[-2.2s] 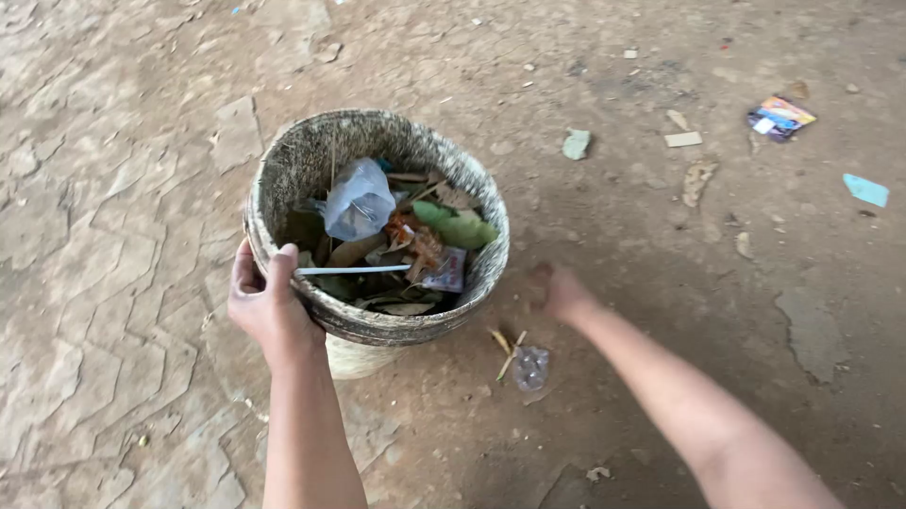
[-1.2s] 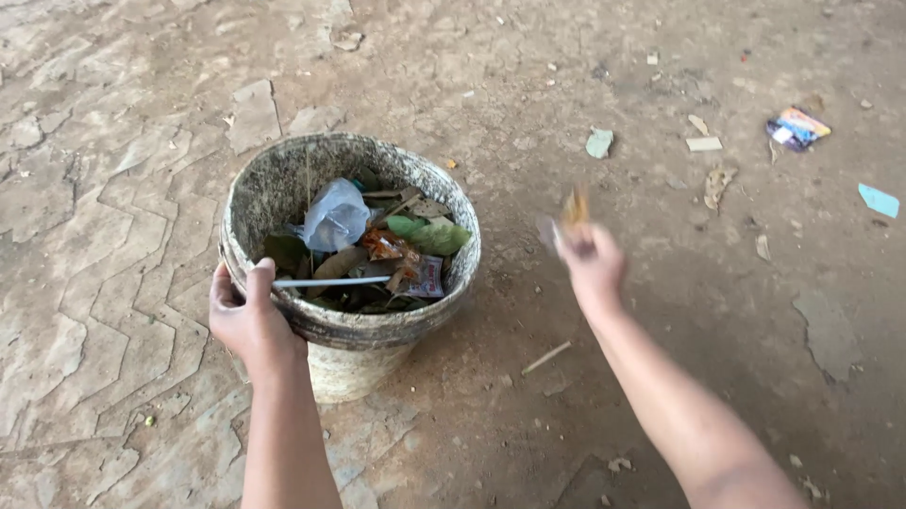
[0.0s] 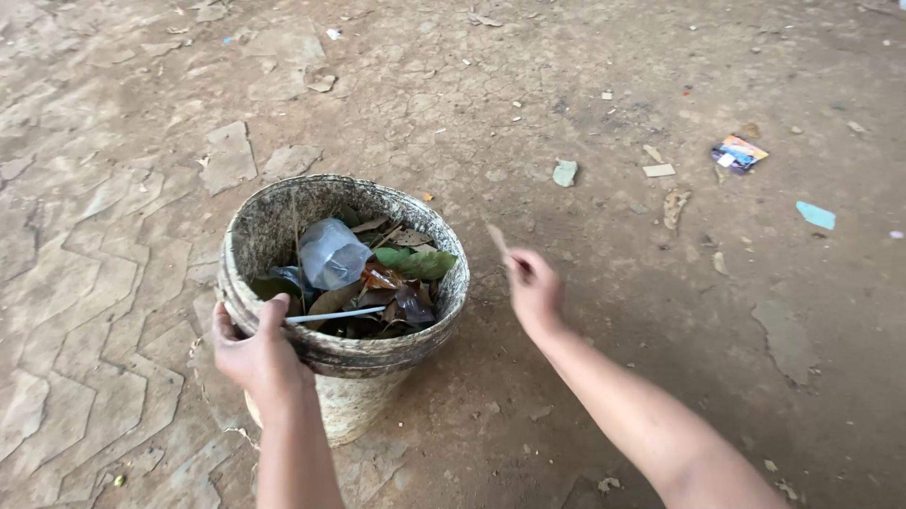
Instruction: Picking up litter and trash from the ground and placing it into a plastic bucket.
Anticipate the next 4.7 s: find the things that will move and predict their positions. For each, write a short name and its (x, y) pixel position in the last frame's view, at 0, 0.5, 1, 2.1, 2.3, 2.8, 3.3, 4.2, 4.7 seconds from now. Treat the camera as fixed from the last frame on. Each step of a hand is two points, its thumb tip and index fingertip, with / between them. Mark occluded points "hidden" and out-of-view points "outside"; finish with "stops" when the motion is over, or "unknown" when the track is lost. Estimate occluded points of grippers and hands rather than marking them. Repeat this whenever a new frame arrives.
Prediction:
dirty white plastic bucket: (344, 297) (317, 321) (345, 281) (466, 246) (452, 251) (446, 249) (440, 251) (440, 251) (460, 252)
flat wooden stick: (500, 242) (449, 248) stops
small tan dry leaf: (719, 262) (719, 262) (719, 262) (564, 172) (524, 193) (524, 193) hidden hidden hidden
long brown dry leaf: (674, 208) (674, 208) (674, 208) (674, 208) (656, 229) (630, 261) (584, 126) stops
pale grey-green leaf: (565, 173) (565, 173) (565, 173) (565, 173) (565, 173) (565, 173) (565, 173) (481, 175) (554, 155)
left hand: (279, 296)/(231, 286) (271, 308)/(223, 295) (273, 276)/(251, 252) (408, 184)/(400, 179) (387, 184)/(380, 184) (370, 180)/(368, 188) (353, 194)/(350, 201) (354, 200)/(341, 203) (391, 199)/(379, 194)
right hand: (507, 262)/(507, 254) (462, 184)/(466, 168) (681, 268)/(682, 268) (597, 191)/(600, 172) (609, 257)/(616, 249) (625, 280)/(626, 279) (525, 176)/(526, 170) (536, 195)/(530, 192) (553, 235)/(544, 240)

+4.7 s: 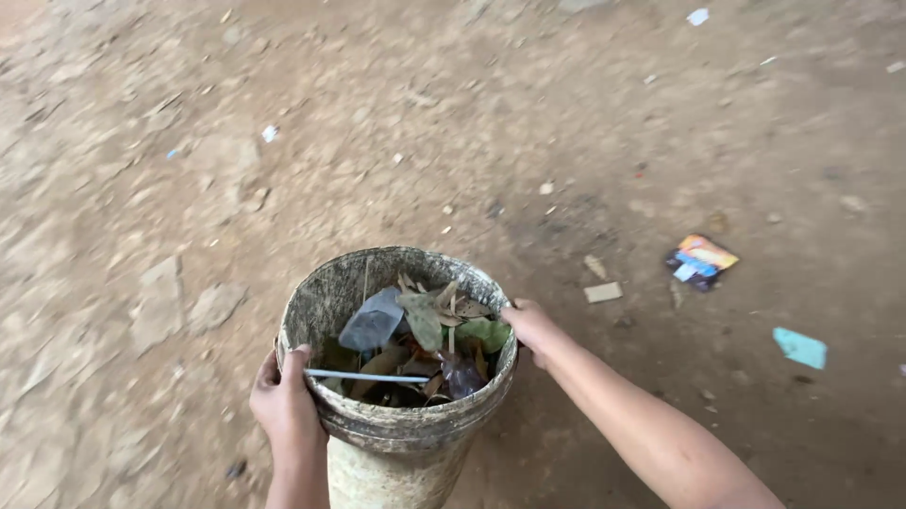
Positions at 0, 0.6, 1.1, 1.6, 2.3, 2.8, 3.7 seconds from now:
dirty white plastic bucket: (398, 368) (459, 253) (456, 250) (448, 250) (452, 234) (474, 228) (469, 238)
orange and dark blue snack wrapper: (701, 262) (701, 262) (701, 262) (701, 262) (655, 288) (636, 299) (540, 205)
left hand: (299, 349)/(293, 340) (377, 279)/(360, 256) (383, 267)/(376, 257) (371, 267)/(375, 260) (383, 238)/(383, 235) (414, 225)/(403, 204) (423, 218)/(410, 196)
right hand: (503, 314)/(497, 318) (579, 242)/(582, 226) (567, 237)/(578, 217) (576, 256)/(593, 255) (627, 319)/(659, 291) (636, 328)/(637, 327) (696, 352)/(718, 329)

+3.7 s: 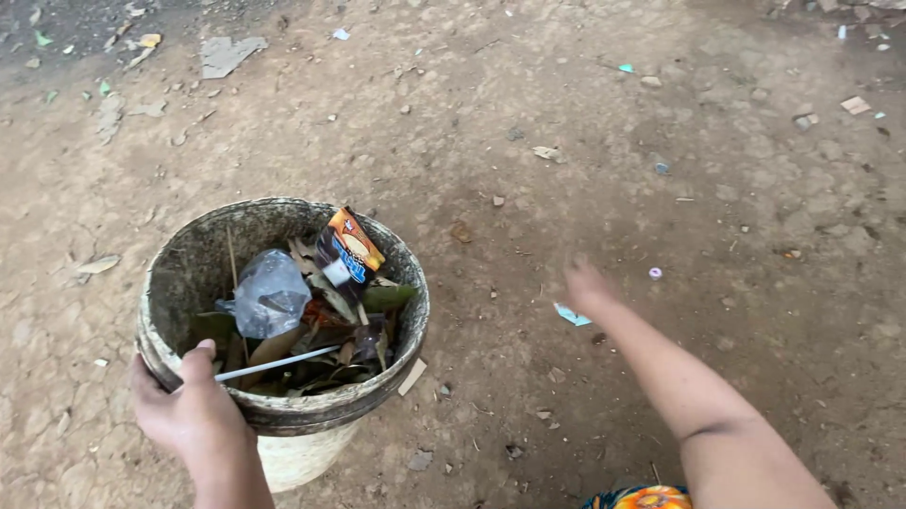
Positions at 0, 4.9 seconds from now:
right hand: (559, 297)/(562, 268) outside

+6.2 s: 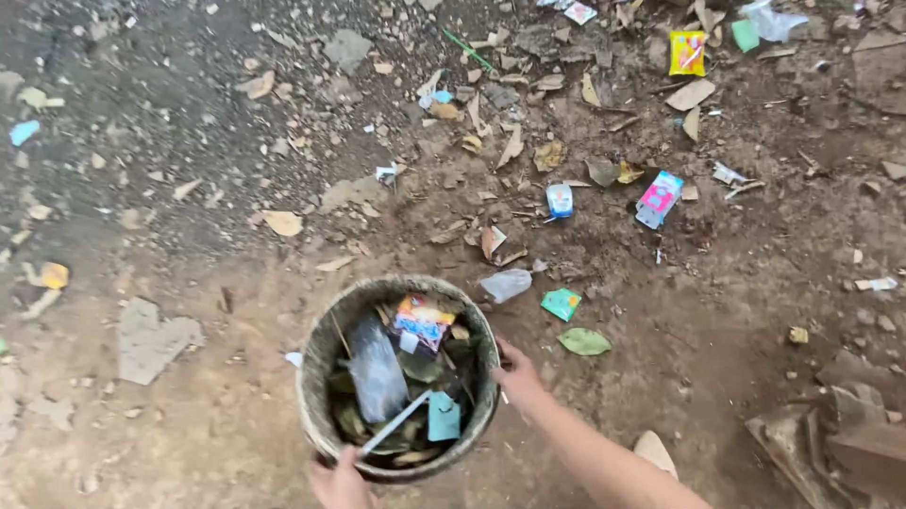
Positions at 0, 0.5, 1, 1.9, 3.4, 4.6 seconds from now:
dirty white plastic bucket: (399, 379) (353, 343) (328, 360) (329, 378) (327, 367) (331, 367)
green leaf: (583, 341) (561, 336) (564, 336) (390, 366) stops
green sachet: (561, 303) (561, 303) (561, 303) (554, 346) (420, 427) (420, 427)
dark brown dry leaf: (449, 232) (449, 232) hidden hidden (463, 257) (423, 247)
left hand: (352, 448)/(325, 440) (285, 385)/(273, 379) (236, 396)/(224, 394) (245, 410)/(214, 395) (235, 407)/(207, 387) (236, 404)/(217, 390)
right hand: (491, 373)/(492, 339) (566, 341)/(566, 322) (576, 329)/(577, 325) (559, 355)/(566, 342) (459, 290)/(463, 259) (505, 274)/(507, 264)

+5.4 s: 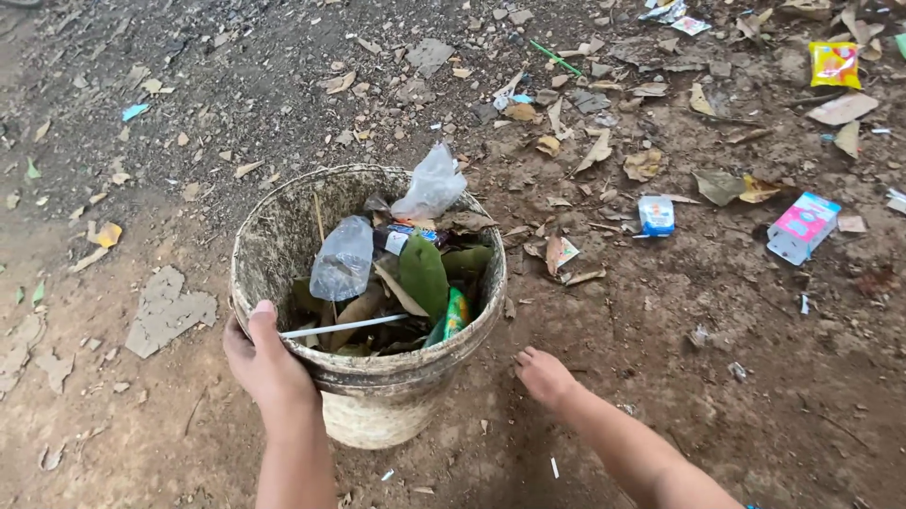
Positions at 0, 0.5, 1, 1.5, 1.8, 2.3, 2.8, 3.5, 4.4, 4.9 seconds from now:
dirty white plastic bucket: (368, 297) (372, 300) (366, 308) (396, 300) (387, 297) (408, 259) (408, 250) (418, 254) (383, 253) (370, 257)
narrow curled dry leaf: (520, 359) (511, 306) (569, 245) hidden hidden hidden hidden hidden hidden hidden
brown leaf with white wrapper scrap: (561, 253) (561, 253) (561, 253) (561, 253) (561, 253) (557, 251) (558, 251) (462, 184) stops
brown dry leaf piece: hidden hidden hidden hidden hidden hidden (521, 228) (521, 228) (538, 226) (434, 135)
left hand: (259, 307)/(249, 301) (260, 311)/(232, 317) (265, 314)/(252, 301) (321, 279)/(294, 287) (304, 262)/(296, 263) (322, 232)/(313, 231) (324, 237)/(310, 236) (334, 234)/(319, 235) (295, 244)/(293, 243) (293, 248)/(250, 237)
right hand: (523, 371)/(517, 364) (509, 322)/(494, 308) (566, 242)/(569, 244) (582, 194)/(578, 180) (591, 265)/(584, 257) (575, 298)/(536, 263) (576, 269)/(559, 261) (510, 158)/(504, 144) (551, 248)/(549, 242) (526, 155)/(517, 137)

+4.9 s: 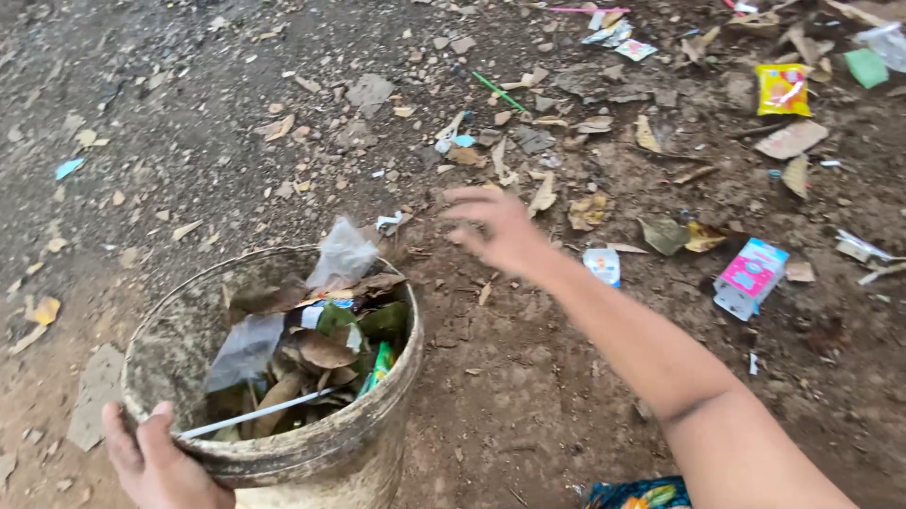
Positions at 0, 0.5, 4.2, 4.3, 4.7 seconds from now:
dirty white plastic bucket: (278, 385) (285, 367) hidden (419, 231) (453, 222)
small blue and white carton: (602, 267) (589, 268) (392, 178) stops
white wrapper scrap and dry twig: (866, 253) (866, 253) (759, 234) (760, 218) (547, 196)
left hand: (160, 414)/(115, 399) (187, 392)/(137, 392) unknown
right hand: (455, 240)/(442, 219) (575, 306)/(594, 264) (741, 243)/(737, 244) (733, 224)/(731, 222) (598, 161)/(598, 131)

